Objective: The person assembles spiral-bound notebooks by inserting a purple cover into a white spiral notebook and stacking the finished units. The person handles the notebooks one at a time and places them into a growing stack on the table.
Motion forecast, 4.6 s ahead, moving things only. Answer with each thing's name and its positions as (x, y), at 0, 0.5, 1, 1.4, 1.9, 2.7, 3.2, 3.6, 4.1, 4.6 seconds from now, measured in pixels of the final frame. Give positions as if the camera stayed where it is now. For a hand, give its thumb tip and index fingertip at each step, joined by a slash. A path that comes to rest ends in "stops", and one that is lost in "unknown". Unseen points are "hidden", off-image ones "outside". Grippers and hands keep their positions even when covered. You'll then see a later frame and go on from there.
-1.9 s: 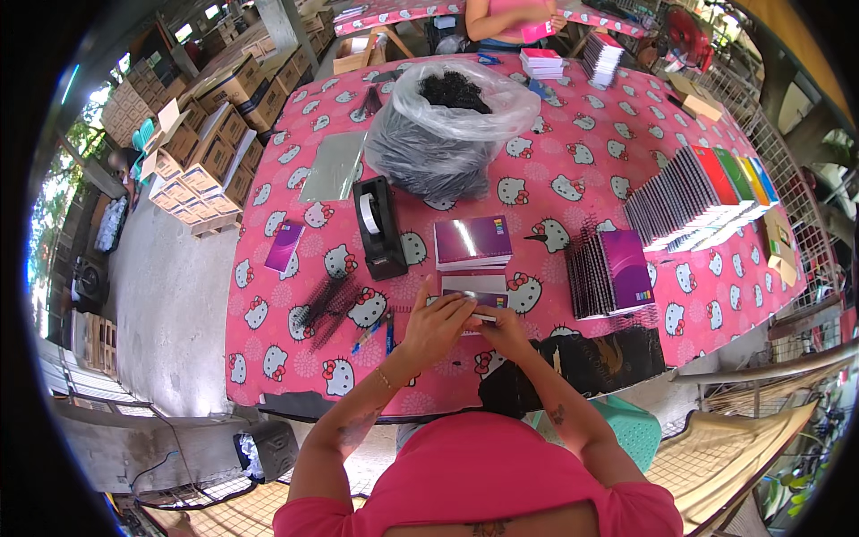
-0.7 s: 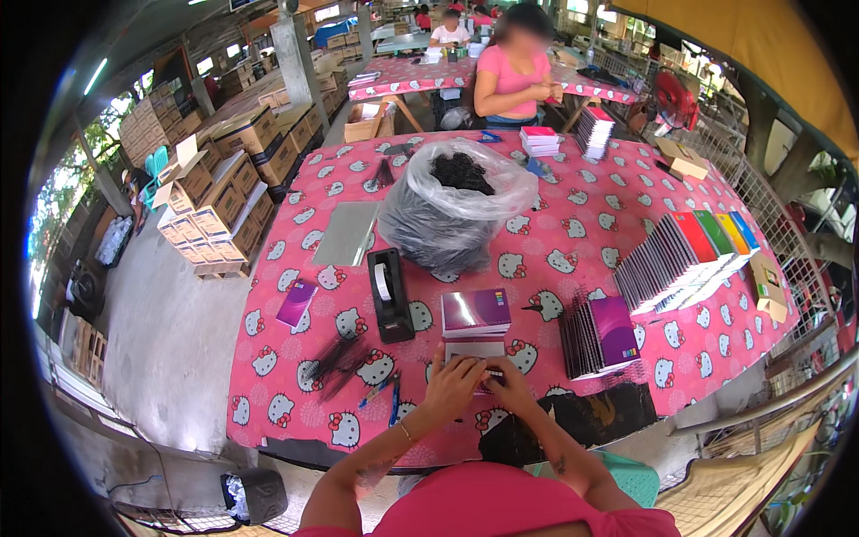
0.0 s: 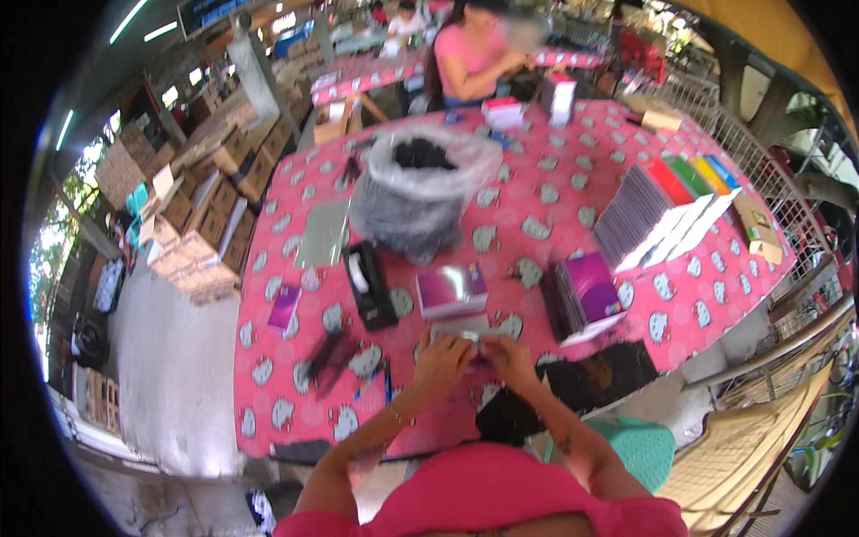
purple spiral notebook: (467, 341) (475, 345) (472, 345) (502, 323) (597, 281) stops
purple spiral notebook: (460, 326) (460, 326) (460, 326) (460, 326) (460, 326) (466, 350) (466, 416) (464, 449) (460, 367) (475, 354)
left hand: (471, 351)/(469, 344) (475, 354)/(469, 351) (468, 352)/(464, 346) (494, 334)/(490, 323) (592, 268)/(597, 249) (472, 382)/(469, 357) (477, 453)/(469, 405) (447, 465)/(461, 440) (453, 373)/(441, 359) (361, 350)/(352, 340)
right hand: (485, 352)/(484, 340) (490, 356)/(488, 350) (482, 356)/(485, 347) (518, 343)/(526, 315) (607, 290)/(609, 266) (510, 372)/(512, 336) (481, 429)/(478, 389) (496, 456)/(475, 439) (475, 375)/(479, 351) (488, 362)/(486, 350)

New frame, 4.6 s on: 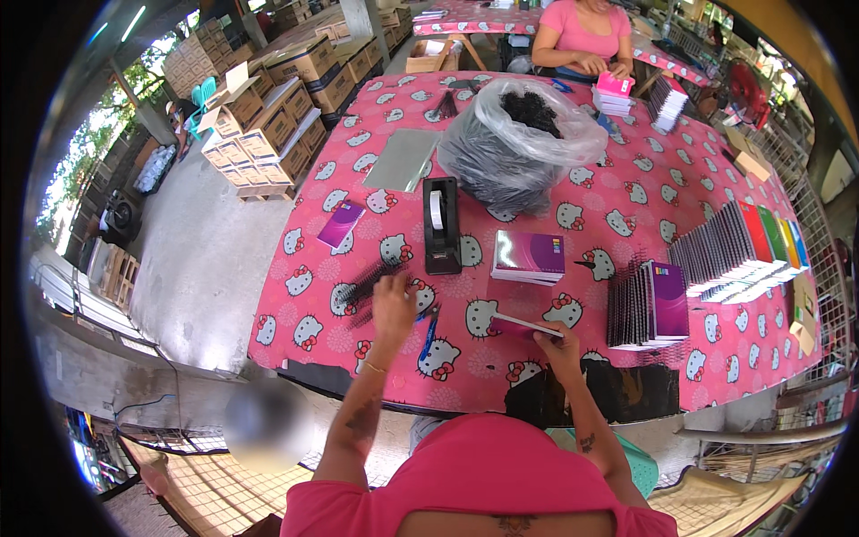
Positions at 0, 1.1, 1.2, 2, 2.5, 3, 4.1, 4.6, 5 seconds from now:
purple spiral notebook: (528, 326) (522, 322) (522, 322) (529, 331) (532, 337) (539, 337) (553, 318) (555, 321) (552, 325)
left hand: (411, 288)/(406, 275) (475, 314)/(475, 308) (474, 310)/(473, 305) (494, 309)/(495, 296) (492, 307)/(490, 303) (499, 321)/(499, 312) (531, 338)/(523, 293) (536, 341)/(526, 282) (534, 317)/(530, 270)
right hand: (535, 338)/(537, 326) (529, 332)/(528, 319) (529, 332)/(528, 319) (542, 332)/(542, 319) (545, 341)/(545, 326) (550, 348)/(549, 334) (560, 324)/(562, 307) (560, 321)/(564, 304) (556, 327)/(557, 310)

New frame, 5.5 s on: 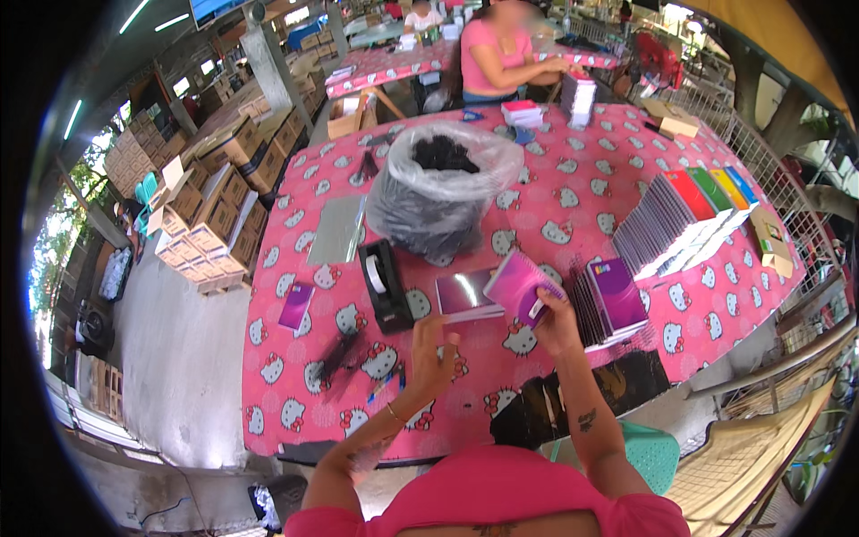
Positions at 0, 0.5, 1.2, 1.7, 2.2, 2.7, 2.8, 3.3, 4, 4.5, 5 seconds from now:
purple spiral notebook: (523, 287) (490, 330) (524, 396) (486, 345) (479, 346) (482, 342) (482, 339) (480, 340) (479, 357) (485, 362) (487, 359)
stack of unbound purple notebooks: (467, 294) (470, 293) (465, 371) stops
left hand: (448, 331)/(438, 311) (449, 296)/(449, 286) (394, 357)/(394, 341) (451, 352)/(443, 343) (446, 350)/(441, 331) (447, 350)/(443, 329) (452, 348)/(444, 324) (452, 349)/(443, 321) (452, 351)/(446, 336) (456, 365)/(447, 353) (484, 369)/(448, 316)
right hand: (540, 290)/(533, 282) (510, 321)/(502, 314) (534, 398)/(524, 384) (489, 355)/(484, 341) (488, 355)/(478, 341) (490, 355)/(485, 340) (489, 352)/(484, 337) (485, 350)/(479, 337) (489, 356)/(483, 339) (495, 366)/(487, 347) (493, 360)/(492, 340)

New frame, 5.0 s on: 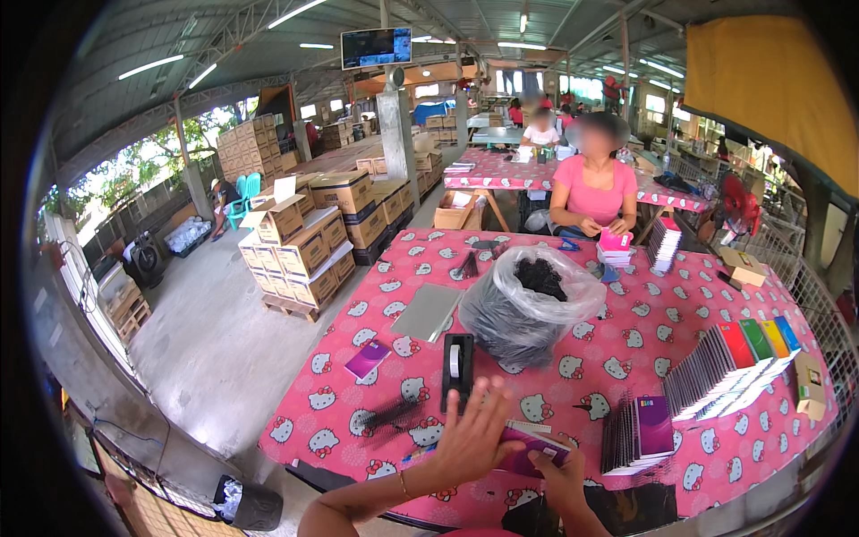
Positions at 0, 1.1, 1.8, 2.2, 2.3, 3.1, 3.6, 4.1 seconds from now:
left hand: (523, 461)/(510, 409) (540, 470)/(530, 423) (528, 475)/(525, 437) (535, 456)/(531, 416) (531, 467)/(529, 427) (532, 475)/(534, 436) (530, 444)/(536, 430) (537, 440)/(539, 431)
right hand: (534, 455)/(538, 439) (521, 460)/(519, 448) (524, 459)/(522, 447) (527, 452)/(523, 442) (526, 450)/(522, 443) (525, 446)/(522, 435) stops

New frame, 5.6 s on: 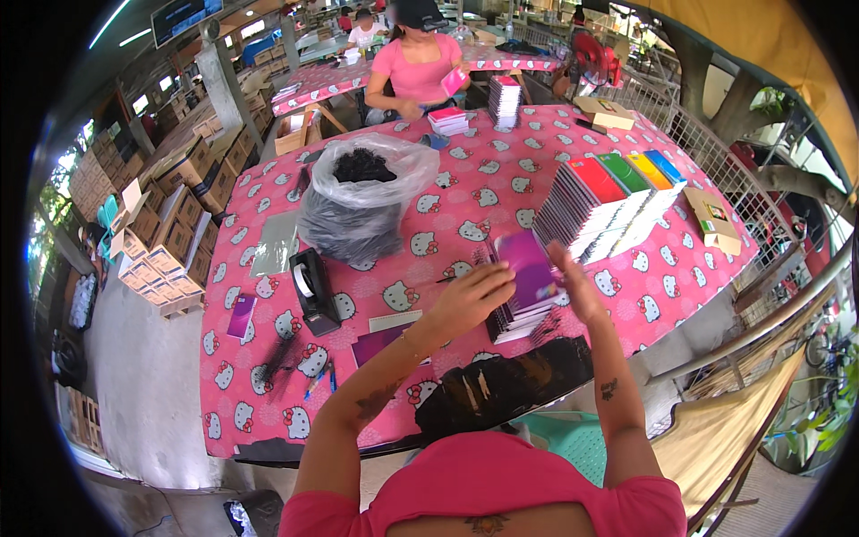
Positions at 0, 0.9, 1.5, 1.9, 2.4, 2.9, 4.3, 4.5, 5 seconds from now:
purple spiral notebook: (528, 270) (513, 283) stops
left hand: (494, 295)/(506, 287) (451, 335)/(436, 307) (387, 361)/(396, 338) (353, 365)/(339, 339) (308, 363)/(304, 351) (344, 350)/(341, 341) (350, 342)/(349, 334) (352, 343)/(348, 332) (367, 346)/(360, 325)
right hand: (566, 255)/(552, 245) (564, 262)/(567, 240) (410, 360)/(408, 329) (413, 347)/(418, 333) (407, 345)/(406, 329) stops

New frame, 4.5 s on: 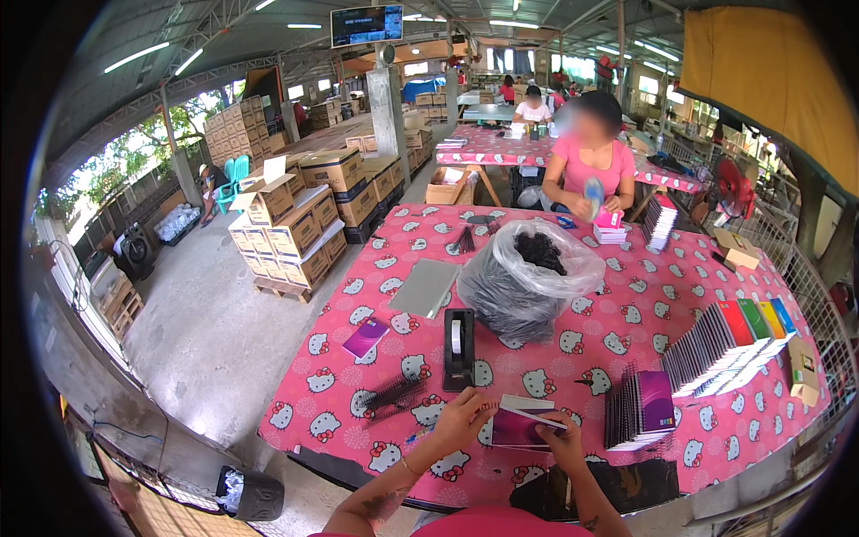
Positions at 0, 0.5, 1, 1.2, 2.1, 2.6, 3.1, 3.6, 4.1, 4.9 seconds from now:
left hand: (494, 411)/(495, 400) (504, 418)/(505, 397) (523, 441)/(514, 402) (521, 408)/(513, 384) (516, 425)/(515, 412) (525, 444)/(520, 403) (516, 416)/(513, 408) (508, 419)/(506, 408) (511, 420)/(512, 412) (502, 431)/(508, 417)
right hand: (537, 429)/(540, 420) (537, 429)/(540, 418) (539, 425)/(543, 415) (539, 427)/(543, 416) (541, 434)/(543, 422) (542, 429)/(546, 417) (535, 432)/(540, 419) (534, 433)/(535, 421) (537, 429)/(545, 409) (513, 434)/(519, 422)

